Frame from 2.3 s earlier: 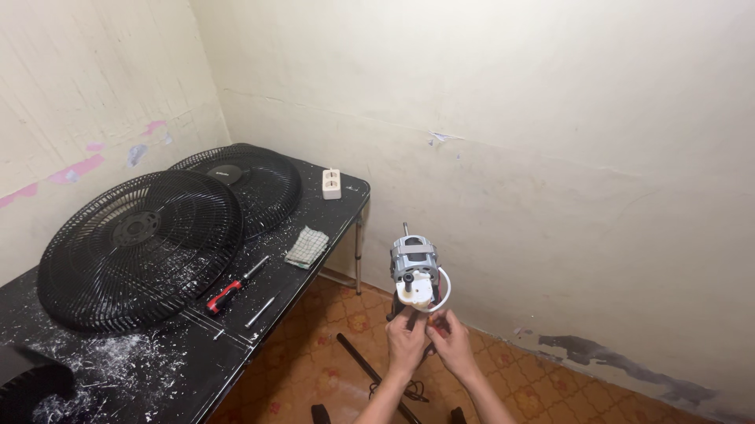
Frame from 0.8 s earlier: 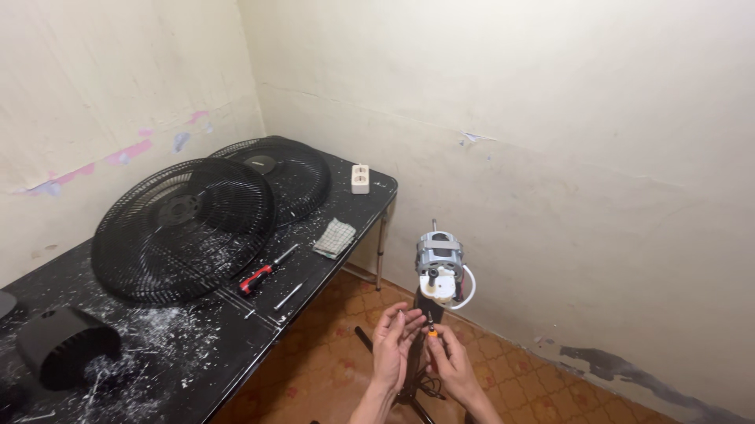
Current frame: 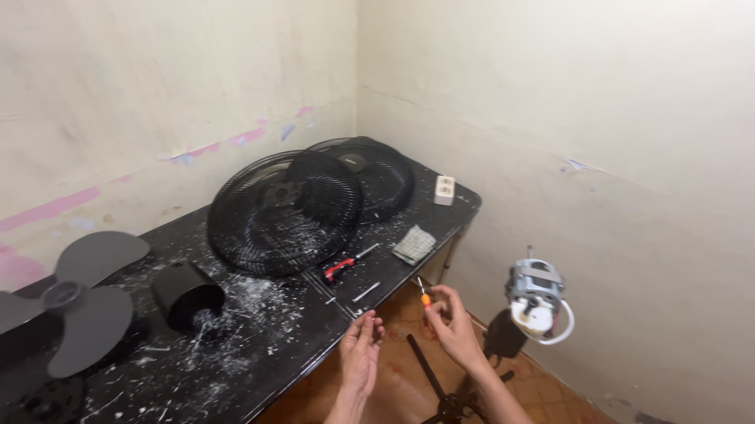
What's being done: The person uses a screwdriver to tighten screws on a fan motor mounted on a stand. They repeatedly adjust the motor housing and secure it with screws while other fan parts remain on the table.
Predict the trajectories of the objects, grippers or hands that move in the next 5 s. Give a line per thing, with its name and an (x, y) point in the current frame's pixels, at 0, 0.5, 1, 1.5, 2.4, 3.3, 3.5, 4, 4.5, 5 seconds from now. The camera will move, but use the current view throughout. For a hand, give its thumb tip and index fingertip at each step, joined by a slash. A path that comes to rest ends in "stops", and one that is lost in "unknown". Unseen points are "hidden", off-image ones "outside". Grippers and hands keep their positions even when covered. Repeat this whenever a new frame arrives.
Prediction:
red and yellow screwdriver: (425, 297) (374, 278) (350, 276) (352, 284) (359, 281) stops
small silver screw: hidden hidden hidden hidden (376, 318) (403, 310) (410, 310) (393, 330) (369, 353) (311, 359)
left hand: (367, 321)/(373, 315) (303, 322)/(308, 316) (309, 322)/(312, 319) (307, 321)/(311, 316) (371, 321)/(378, 323) (358, 293)/(409, 262) (361, 295)/(415, 262) (348, 315)/(401, 282) (333, 331)/(385, 307) (337, 353)/(339, 346)
right hand: (430, 310)/(432, 293) (375, 282)/(372, 264) (354, 276)/(353, 269) (357, 278)/(352, 266) (381, 323)/(379, 313) (425, 356)/(423, 334) (422, 378)/(430, 345) (415, 379)/(416, 359) (379, 362)/(380, 351) (340, 360)/(336, 348)

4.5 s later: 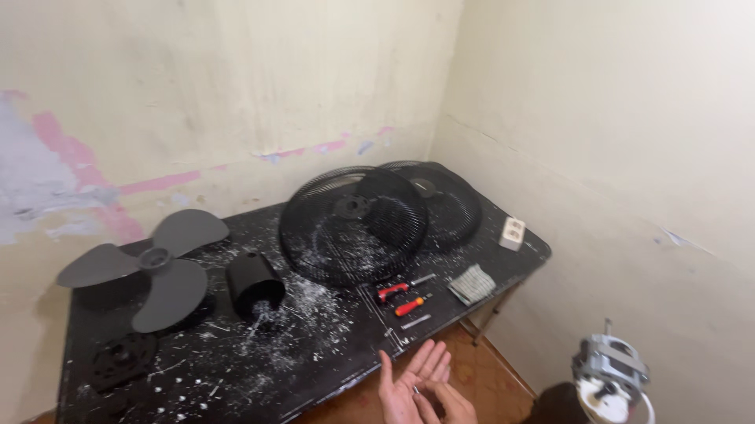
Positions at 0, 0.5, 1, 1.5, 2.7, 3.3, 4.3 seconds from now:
small silver screw: (415, 390) (357, 381) (297, 372) (235, 363) (202, 378) (198, 384) (198, 384)
left hand: (378, 353)/(433, 341) (375, 375)/(377, 368) (299, 383)/(302, 382) outside outside outside outside
right hand: (417, 397)/(420, 385) (379, 385)/(378, 371) (301, 393)/(287, 380) (251, 365)/(249, 362) (220, 381)/(221, 374) (224, 385)/(223, 362) (382, 407)/(377, 402)

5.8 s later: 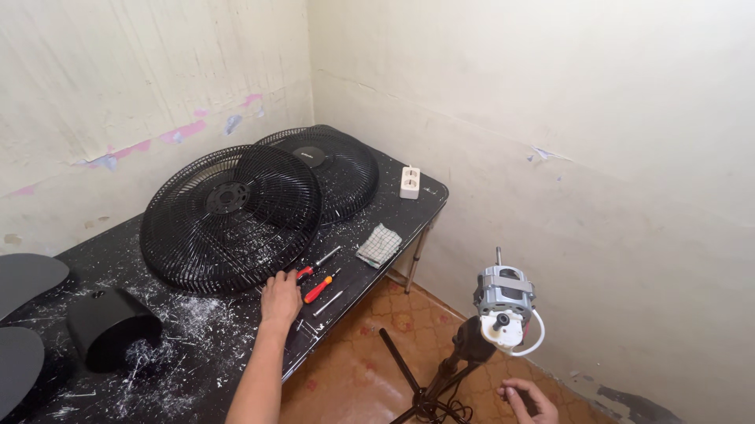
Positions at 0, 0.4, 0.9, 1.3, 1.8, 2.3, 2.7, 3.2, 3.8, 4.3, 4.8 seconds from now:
left hand: (299, 287)/(294, 269) (300, 281)/(290, 266) (372, 292)/(363, 291) (508, 354)/(492, 311) (510, 342)/(501, 315) (503, 342)/(494, 314) (512, 350)/(482, 307) (533, 341)/(491, 290) (528, 347)/(521, 278) (519, 347)/(515, 281) (519, 350)/(514, 281)
right hand: (505, 381)/(502, 373) (507, 379)/(503, 369) (521, 354)/(528, 339) (537, 345)/(531, 336) (521, 344)/(514, 338) (525, 349)/(534, 343) (521, 338)/(509, 333) (511, 324)/(499, 327) (517, 336)/(498, 342) (524, 309)/(507, 334) (500, 321)/(498, 337)

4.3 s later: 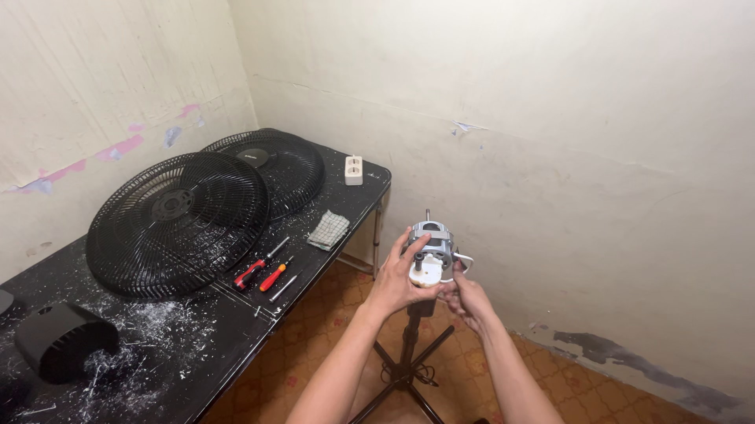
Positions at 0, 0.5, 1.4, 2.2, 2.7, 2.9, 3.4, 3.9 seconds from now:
white gearbox with black knob: (425, 271) (422, 271) (400, 261) (401, 263) (399, 259) (398, 261) (396, 272) (384, 269)
left hand: (442, 291)/(428, 233) (440, 293)/(428, 234) (413, 282)/(392, 239) (418, 273)/(389, 241) (419, 259)/(393, 261) (416, 263)/(389, 259) (412, 280)/(388, 261) (399, 275)/(370, 259)
right hand: (459, 265)/(448, 290) (438, 279)/(440, 294) (415, 272)/(421, 256) (416, 271)/(423, 258) (414, 274)/(419, 260) (413, 276)/(419, 259) (423, 282)/(427, 274) (425, 318)/(434, 301)

